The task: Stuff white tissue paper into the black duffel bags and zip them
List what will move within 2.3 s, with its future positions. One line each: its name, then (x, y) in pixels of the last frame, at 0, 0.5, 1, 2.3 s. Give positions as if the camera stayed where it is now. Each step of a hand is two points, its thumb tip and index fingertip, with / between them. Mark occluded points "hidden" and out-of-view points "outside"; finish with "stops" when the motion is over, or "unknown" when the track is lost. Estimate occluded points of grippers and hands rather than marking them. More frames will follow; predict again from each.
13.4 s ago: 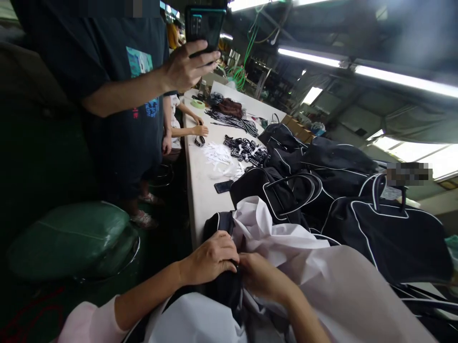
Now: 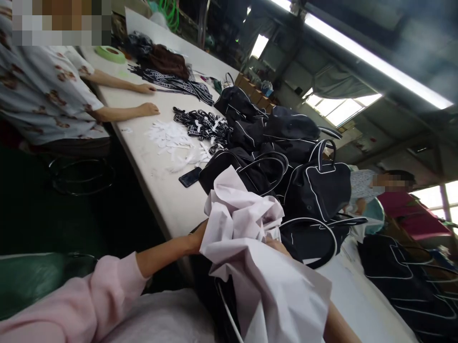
black duffel bag with white piping: hidden (211, 269) (222, 268) (237, 284)

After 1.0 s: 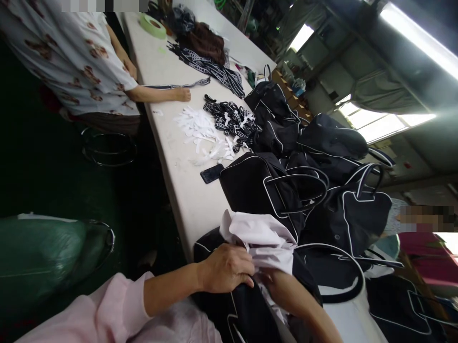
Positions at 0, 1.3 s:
black duffel bag with white piping: (250, 300) (262, 319)
left hand: (257, 285)/(245, 279) (248, 234)/(252, 228)

